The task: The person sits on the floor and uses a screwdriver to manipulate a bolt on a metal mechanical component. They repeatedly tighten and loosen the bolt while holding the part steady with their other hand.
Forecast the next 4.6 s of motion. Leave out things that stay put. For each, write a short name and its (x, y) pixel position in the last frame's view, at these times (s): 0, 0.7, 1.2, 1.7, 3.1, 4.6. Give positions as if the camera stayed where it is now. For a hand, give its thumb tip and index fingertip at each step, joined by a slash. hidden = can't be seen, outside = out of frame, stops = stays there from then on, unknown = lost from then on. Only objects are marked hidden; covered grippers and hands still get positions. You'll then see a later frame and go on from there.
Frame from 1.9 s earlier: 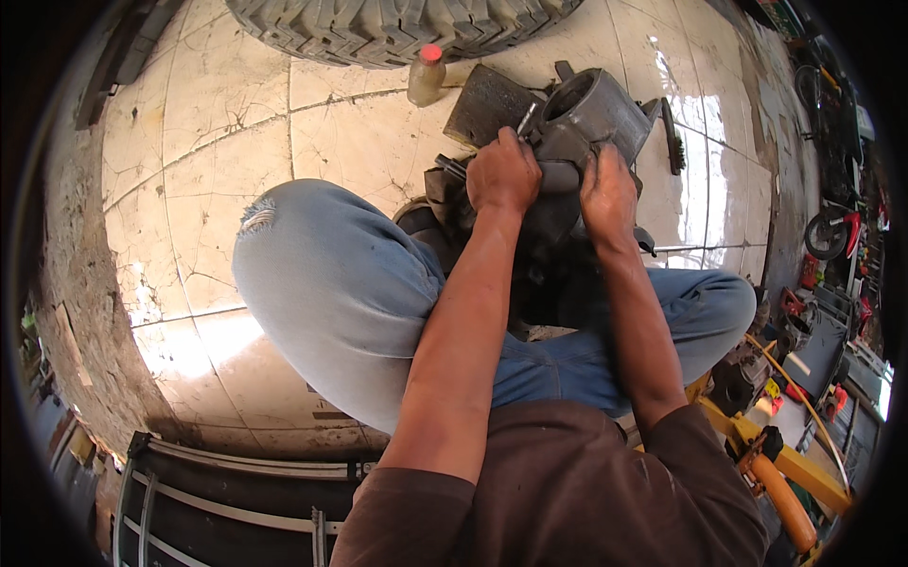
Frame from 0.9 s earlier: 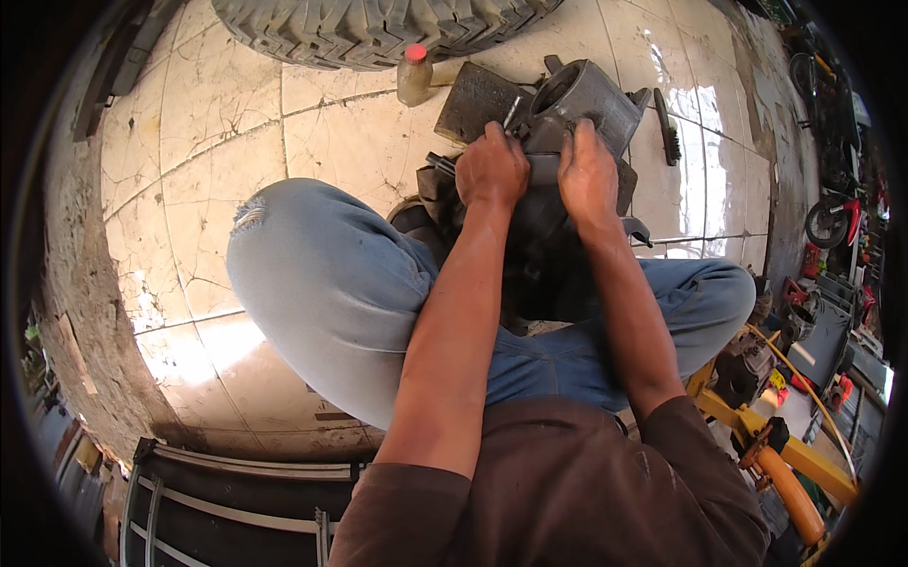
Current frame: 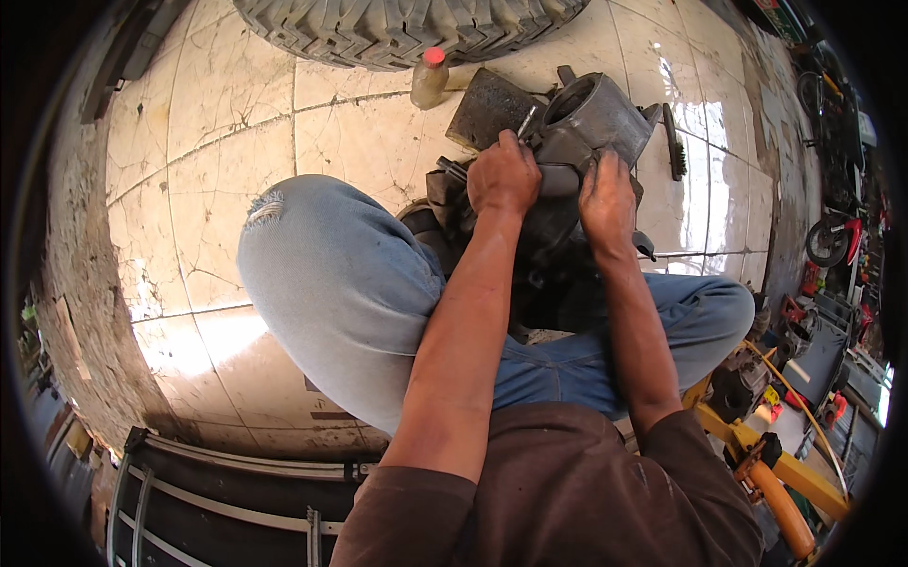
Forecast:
flat metal scraper: hidden hidden (669, 181) (667, 187) (549, 113) (548, 134)
slim silver screwdriver: (526, 122) (523, 122) (519, 129) (532, 169) (452, 137) (452, 137)
left hand: (523, 145)/(512, 151) (523, 146)/(511, 153) (535, 155)/(514, 139) (536, 187)/(552, 156) (544, 139)/(531, 129) (550, 145)/(529, 147)
right hand: (589, 168)/(600, 152) (577, 156)/(589, 141) (680, 182)/(667, 164) (679, 186)/(663, 172) (657, 161)/(653, 157) (597, 155)/(623, 126)

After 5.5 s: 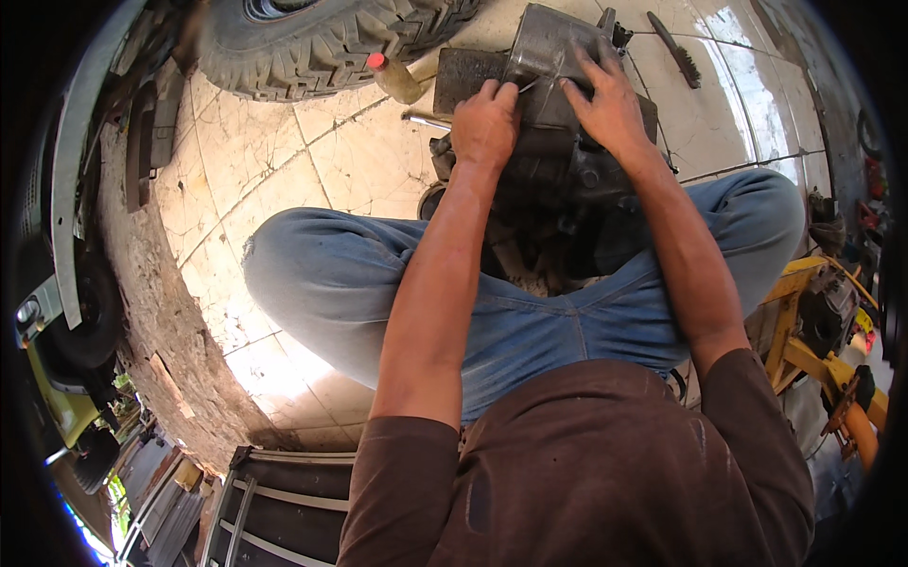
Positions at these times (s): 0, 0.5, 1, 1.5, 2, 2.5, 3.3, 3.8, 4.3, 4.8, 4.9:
flat metal scraper: (511, 94) (518, 82) (522, 87) (520, 85) (517, 82) (498, 130) (515, 136) (523, 136) stops
left hand: (523, 99)/(510, 96) (518, 94)/(511, 86) (517, 102)/(517, 90) (518, 94)/(512, 88) (515, 92)/(505, 88) (516, 83)/(500, 81) (533, 85)/(535, 100) (534, 86)/(539, 97) (528, 82)/(531, 98) stops

